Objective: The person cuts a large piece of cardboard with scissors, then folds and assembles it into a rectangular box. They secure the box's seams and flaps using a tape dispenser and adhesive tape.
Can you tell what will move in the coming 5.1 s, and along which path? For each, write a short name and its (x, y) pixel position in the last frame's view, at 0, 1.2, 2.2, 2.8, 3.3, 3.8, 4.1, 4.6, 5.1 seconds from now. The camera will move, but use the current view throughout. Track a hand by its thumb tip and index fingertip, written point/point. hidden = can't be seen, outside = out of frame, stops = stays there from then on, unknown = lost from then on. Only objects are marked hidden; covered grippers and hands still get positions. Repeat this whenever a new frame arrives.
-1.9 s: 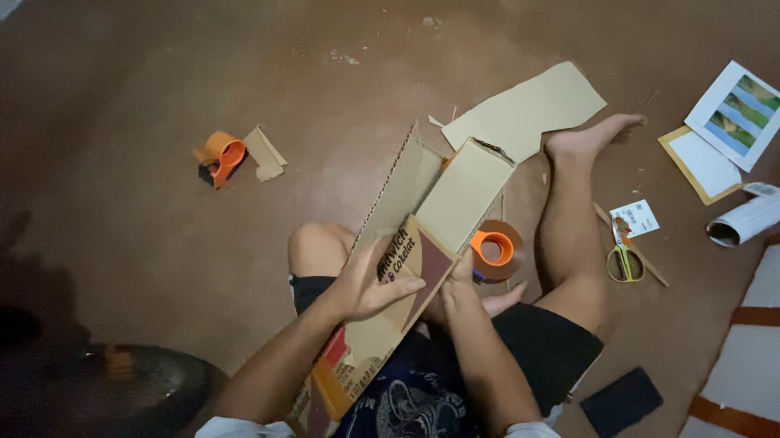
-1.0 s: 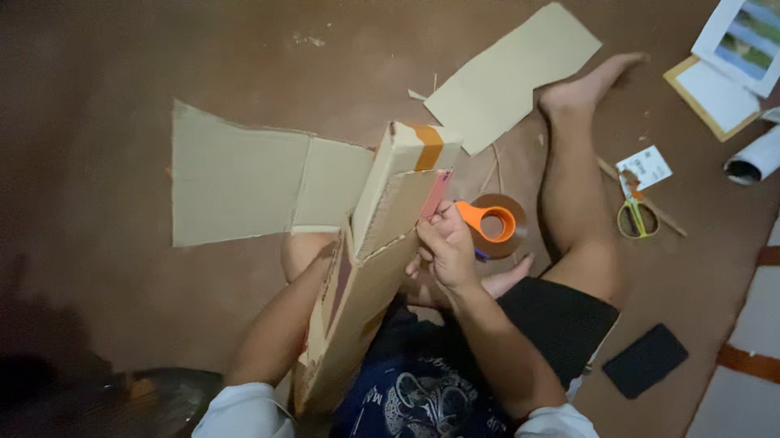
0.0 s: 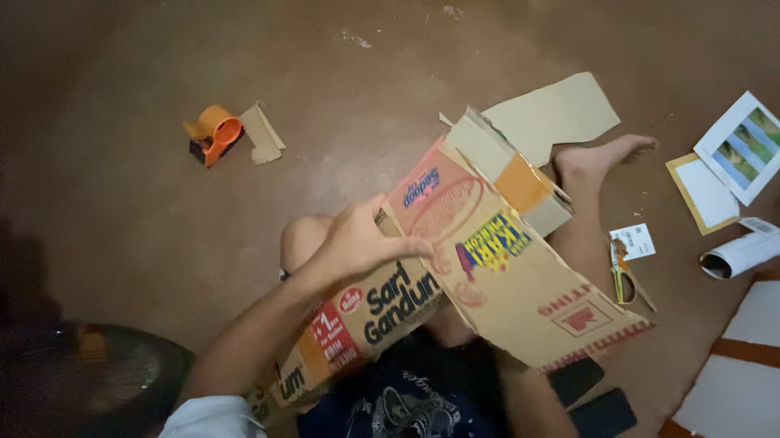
long printed cardboard box: (396, 292) (396, 297) (391, 267) (397, 259) (394, 259) (391, 261) (376, 269) (364, 267) (360, 260)
left hand: (428, 251)/(410, 215) (406, 271)/(411, 240) (390, 286)/(398, 208) (403, 278)/(418, 194) (408, 277)/(417, 190) (375, 309)/(386, 214) (360, 316)/(386, 215) (340, 277)/(373, 209) (317, 259)/(337, 189)
right hand: (535, 283)/(512, 261) (498, 285)/(508, 235) (409, 274)/(481, 240) (432, 248)/(505, 224) (429, 241)/(499, 217) (438, 266)/(494, 224) (446, 257)/(490, 234) (487, 216)/(536, 184) (447, 229)/(480, 186)

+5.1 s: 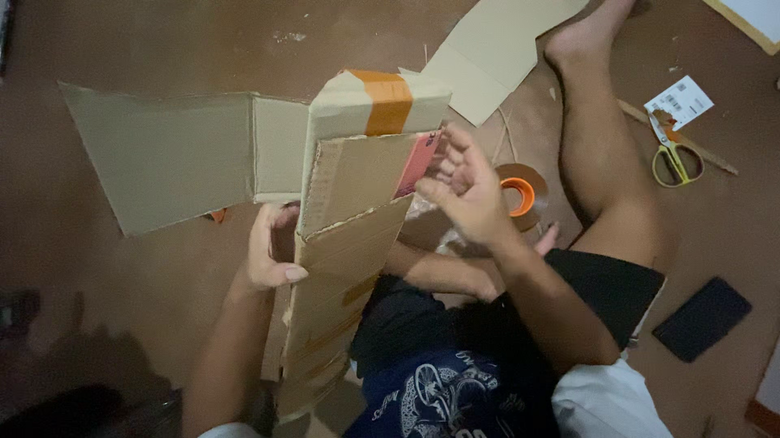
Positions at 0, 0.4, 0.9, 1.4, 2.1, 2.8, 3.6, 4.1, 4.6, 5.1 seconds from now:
long printed cardboard box: (347, 255) (341, 246) (341, 214) (363, 208) (347, 219) (334, 215) (336, 221) (335, 224) (346, 215) (344, 212)
left hand: (305, 272)/(301, 193) (322, 254)/(303, 166) (311, 171)/(337, 161) (319, 155)/(344, 147) (294, 175)/(316, 145) (346, 249)/(316, 147) (348, 250)/(321, 155) (350, 254)/(317, 156) (354, 256)/(330, 148) (347, 250)/(337, 140)
right hand: (424, 184)/(442, 119) (412, 183)/(460, 106) (416, 158)/(469, 82) (441, 146)/(497, 77) (445, 146)/(509, 72) (424, 172)/(484, 67) (438, 174)/(477, 81) (432, 181)/(472, 95) (430, 165)/(479, 69) (428, 159)/(487, 64)

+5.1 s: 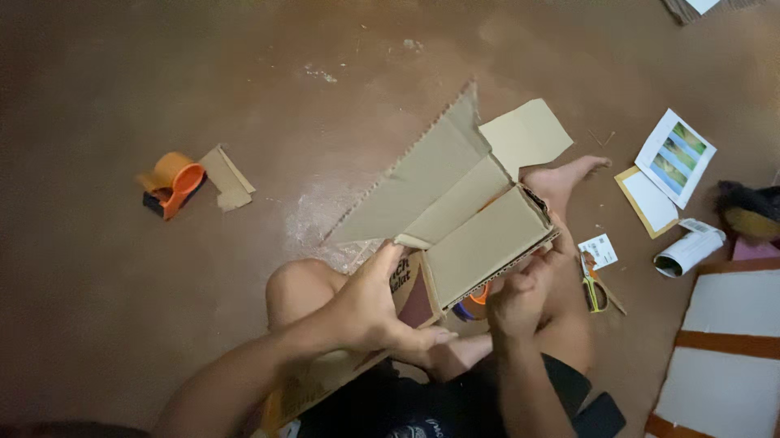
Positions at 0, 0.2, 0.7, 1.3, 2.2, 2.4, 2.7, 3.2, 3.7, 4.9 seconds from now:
long printed cardboard box: (417, 294) (414, 293) (415, 296) (420, 298) (397, 317) (396, 317) (400, 320) (390, 319) (404, 313) (456, 386)
left hand: (445, 339)/(433, 233) (439, 341)/(436, 234) (443, 338)/(440, 248) (425, 321)/(443, 230) (444, 271)/(440, 222) (451, 285)/(443, 208) (455, 300)/(451, 204) (447, 293)/(451, 208) (443, 287)/(453, 212) (486, 351)/(478, 289)
right hand: (515, 279)/(549, 218) (495, 274)/(546, 216) (501, 270)/(549, 213) (451, 279)/(497, 228) (464, 245)/(509, 215) (453, 246)/(505, 219) (465, 252)/(506, 220) (466, 254)/(494, 221) (454, 253)/(492, 221) (520, 348)/(554, 278)

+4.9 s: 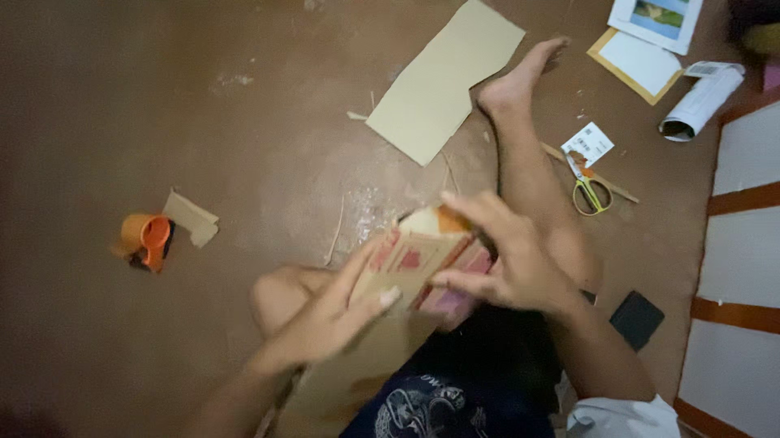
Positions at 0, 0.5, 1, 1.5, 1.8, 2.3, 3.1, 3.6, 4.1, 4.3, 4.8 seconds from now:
long printed cardboard box: (372, 341) (401, 342) (389, 302) (429, 375) (454, 372) (456, 375) (447, 368) (396, 328) (388, 318) (389, 318) (375, 322)
left hand: (394, 297)/(392, 234) (405, 389)/(376, 281) (374, 324)/(354, 257) (404, 402)/(413, 285) (436, 369)/(444, 274) (453, 399)/(435, 279) (447, 409)/(428, 296) (413, 388)/(374, 275) (411, 357)/(383, 270) (398, 338)/(377, 272) (362, 308)/(359, 267)
right hand: (440, 281)/(447, 197) (458, 327)/(450, 277) (446, 298)/(443, 218) (508, 281)/(480, 230) (517, 288)/(494, 241) (525, 306)/(496, 283) (533, 326)/(502, 303) (490, 276)/(467, 224) (460, 287)/(414, 234) (450, 282)/(406, 226) (422, 292)/(406, 218)

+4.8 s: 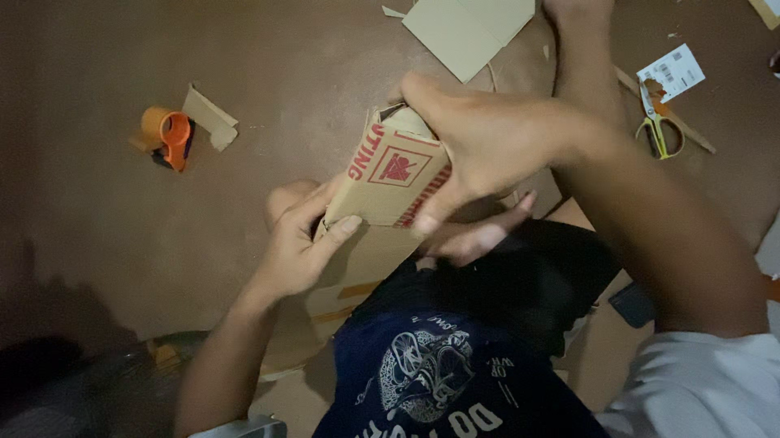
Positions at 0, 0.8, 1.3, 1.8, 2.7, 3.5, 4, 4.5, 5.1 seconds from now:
long printed cardboard box: (366, 237) (363, 232) (543, 168) (366, 135) (299, 116) (280, 117) (280, 117) (274, 141) (268, 150)
blue and orange tape dispenser: (492, 154) (492, 154) (492, 154) (492, 154) (492, 154) (492, 154) (492, 154) (486, 180) (479, 190)
left hand: (354, 222)/(358, 178) (335, 267)/(331, 207) (515, 151)/(509, 112) (408, 78)/(405, 100) (323, 103)/(314, 105) (388, 77)/(388, 47) (383, 88)/(391, 42) (377, 98)/(381, 54) (380, 93)/(386, 55)
right hand: (420, 211)/(414, 123) (395, 160)/(403, 79) outside (558, 34)/(560, 41) (376, 37)/(385, 21) (388, 87)/(380, 42) (392, 100)/(379, 35) (440, 184)/(473, 148) (466, 200)/(474, 165)

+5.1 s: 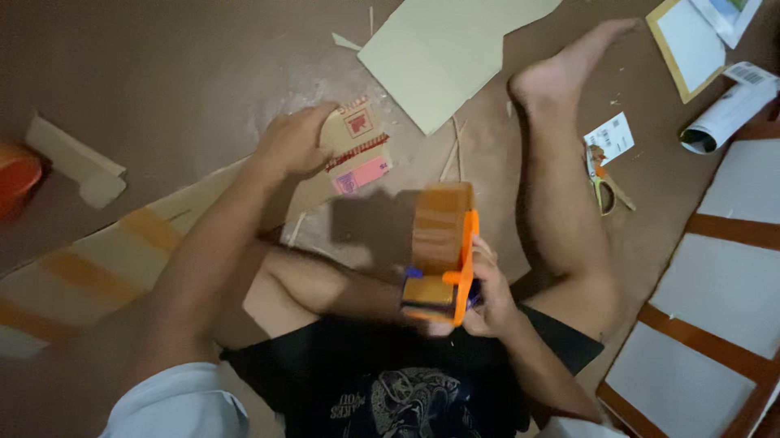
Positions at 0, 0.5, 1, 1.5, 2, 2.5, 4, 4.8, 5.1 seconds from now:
long printed cardboard box: (195, 225) (190, 234) (176, 240) (166, 241) (170, 242) (173, 245) (169, 243) (163, 250) (169, 247)
blue and orange tape dispenser: (444, 255) (428, 229) (377, 172) (375, 164) (369, 159) (362, 156) (361, 156) (359, 166) (362, 174)
left hand: (337, 151)/(343, 106) (341, 167)/(350, 106) (344, 167)/(358, 114) (332, 81)/(350, 118) (343, 123)/(352, 121) (331, 116)/(339, 111) (335, 148)/(349, 129) (330, 157)/(342, 128) (335, 160)/(343, 126)
right hand: (445, 289)/(458, 261) (416, 251)/(429, 217) (363, 171)/(367, 170) (350, 165)/(366, 168) (343, 159)/(354, 169) (333, 146)/(348, 164) (323, 141)/(366, 138) (341, 180)/(371, 125) (345, 200)/(373, 148)

